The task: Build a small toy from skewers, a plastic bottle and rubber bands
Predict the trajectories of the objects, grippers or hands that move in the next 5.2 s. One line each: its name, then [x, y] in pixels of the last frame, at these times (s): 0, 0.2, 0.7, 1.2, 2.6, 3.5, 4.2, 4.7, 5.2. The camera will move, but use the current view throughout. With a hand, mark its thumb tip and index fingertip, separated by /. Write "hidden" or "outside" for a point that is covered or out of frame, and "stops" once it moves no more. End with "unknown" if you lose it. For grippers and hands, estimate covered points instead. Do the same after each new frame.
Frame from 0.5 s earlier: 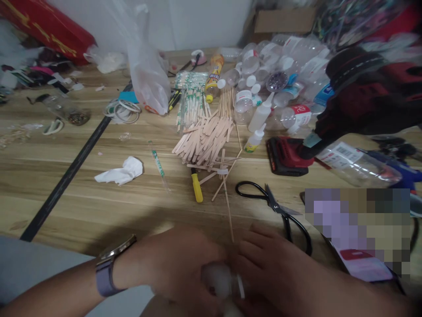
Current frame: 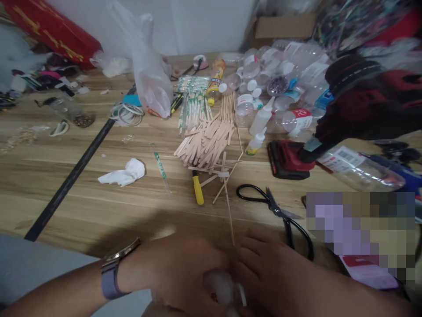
small translucent plastic bottle: [204, 270] [198, 264] [185, 250] [182, 252] [217, 255] stops
white plastic ring: [242, 295] [242, 284] [256, 241] [242, 214] [217, 204] [224, 210] [224, 210] hidden hidden
thin white string: hidden hidden [223, 229] [211, 219] [218, 234] hidden [257, 219] [284, 226] [278, 223]
right hand: [235, 304]/[237, 282] [236, 287]/[243, 282] [256, 246]/[241, 234] [242, 217]/[230, 201] [219, 209]/[203, 197] [264, 229]/[253, 224] [294, 243]/[289, 233] [293, 233]/[295, 234] [287, 230]/[288, 238]

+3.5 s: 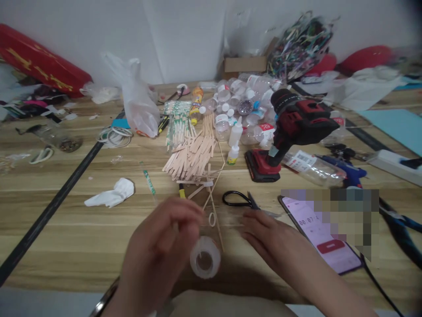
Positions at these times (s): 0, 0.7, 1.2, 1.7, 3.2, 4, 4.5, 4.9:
white plastic ring: [212, 219] [212, 219] hidden hidden [208, 214] [206, 212] [208, 210] [210, 211]
skewer rotor with white bottle cap: [209, 184] [209, 184] [209, 184] [209, 184] [209, 184] [209, 184] [209, 183] [225, 173]
thin white string: hidden [245, 224] [263, 224] [261, 224] [243, 227] [221, 221] [206, 245] [205, 241]
right hand: [248, 230]/[239, 227] [276, 241]/[273, 233] [275, 231]/[277, 232] [270, 230]/[273, 237] [270, 231]/[274, 232] [236, 219]/[235, 222] [214, 207]/[219, 216] [220, 190]/[226, 197]

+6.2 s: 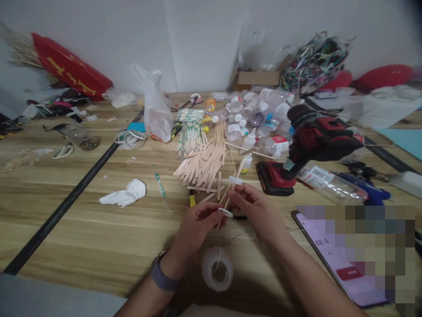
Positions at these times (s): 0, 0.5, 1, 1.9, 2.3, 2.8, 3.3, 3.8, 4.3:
white plastic ring: [226, 212] [219, 214] [230, 208] [232, 211] [232, 216] [233, 216] [227, 209] hidden hidden
skewer rotor with white bottle cap: [235, 181] [232, 189] [235, 194] [243, 193] [243, 195] [247, 193] [244, 193] [230, 211] [234, 213]
thin white string: [220, 250] [218, 249] [220, 250] [221, 254] [221, 255] [221, 257] [221, 255] [241, 237] [243, 231]
left hand: [227, 212]/[225, 211] [223, 210]/[222, 206] [223, 215]/[221, 205] [229, 220]/[229, 216] [235, 221]/[230, 222] [236, 219]/[235, 230] [230, 212]/[230, 215] [222, 217]/[229, 222] [223, 219]/[227, 229]
right hand: [227, 189]/[231, 199] [222, 216]/[222, 223] [230, 212]/[236, 214] [237, 202]/[238, 211] [239, 201]/[237, 208] [242, 199]/[241, 205] [234, 198]/[233, 200] [264, 200]/[264, 182] [266, 198]/[260, 186]

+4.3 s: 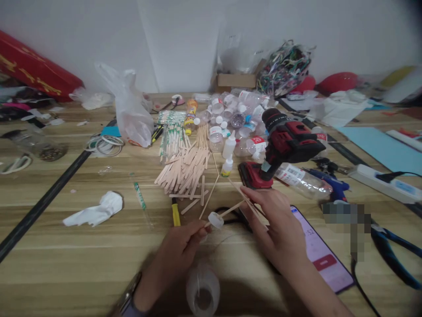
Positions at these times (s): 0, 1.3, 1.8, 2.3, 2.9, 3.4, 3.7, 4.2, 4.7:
white plastic ring: hidden [201, 217] [201, 217] [198, 214] [194, 212] [194, 226] [199, 236] [185, 214] [193, 223]
skewer rotor with white bottle cap: [216, 220] [200, 188] [199, 191] [198, 185] [191, 180] [199, 188] [212, 197] [179, 179] [190, 194]
thin white string: [224, 240] [199, 274] [210, 252] [230, 254] [197, 272] [212, 251] [217, 250] stops
left hand: [205, 228]/[210, 238] [204, 204]/[211, 206] [206, 206]/[209, 208] [202, 204]/[206, 204] [198, 199]/[201, 198] [204, 210]/[206, 209] [214, 219]/[211, 229] [187, 198]/[192, 199] [199, 212]/[200, 211]
right hand: [245, 203]/[238, 192] [214, 225]/[209, 231] [240, 255]/[222, 257] [252, 247]/[243, 231] [210, 243]/[200, 248] [214, 222]/[207, 225] [210, 194]/[206, 189] [218, 252]/[202, 247] [243, 252]/[237, 259]

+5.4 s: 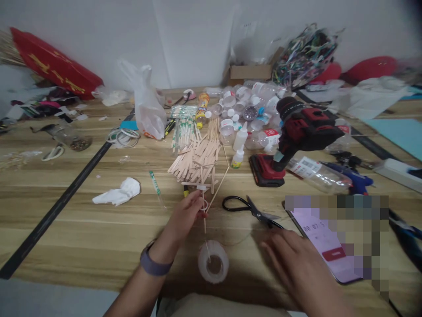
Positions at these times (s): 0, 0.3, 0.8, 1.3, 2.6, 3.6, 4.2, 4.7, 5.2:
white plastic ring: [204, 205] [204, 204] [208, 202] [213, 201] stops
black scissors: [257, 214] [257, 214] [265, 207] [306, 217] [321, 287] [314, 264] [312, 256] [289, 245] [294, 234]
thin white string: [241, 240] [243, 239] [245, 240] hidden [277, 230] [275, 228] [275, 217] [269, 212] [274, 203]
left hand: [206, 198]/[208, 195] [207, 205]/[206, 200] [241, 185]/[243, 206] [329, 280]/[315, 248] [264, 237]/[262, 229] [266, 235]/[258, 230] [273, 226]/[271, 225] [260, 210]/[260, 220] [262, 205]/[268, 212]
right hand: [265, 244]/[263, 245] [274, 236]/[273, 240] [288, 237]/[287, 249] [304, 219]/[299, 213] [320, 269]/[296, 285] [302, 239]/[289, 261] [291, 237]/[293, 259] [288, 232]/[265, 240] [311, 227]/[267, 237]

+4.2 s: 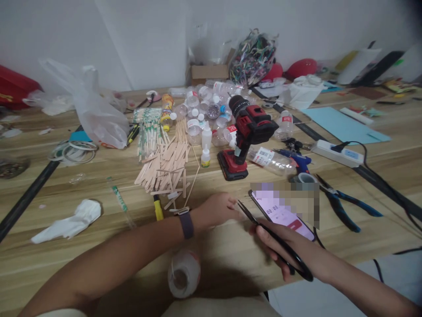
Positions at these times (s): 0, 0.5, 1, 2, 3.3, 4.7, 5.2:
black scissors: [270, 238] [251, 234] [254, 223] [261, 217] [212, 244] stops
thin white string: [239, 210] [229, 210] [233, 199] [244, 208] hidden hidden hidden
left hand: [241, 217]/[240, 216] [226, 206]/[227, 216] [228, 200]/[232, 207] [240, 216]/[231, 225] [200, 204]/[211, 187] [152, 185]/[160, 199] [172, 199]/[161, 194]
right hand: [251, 227]/[258, 244] [247, 223]/[234, 233] [264, 214]/[234, 230] [274, 202]/[246, 224] [199, 213]/[204, 230] unknown

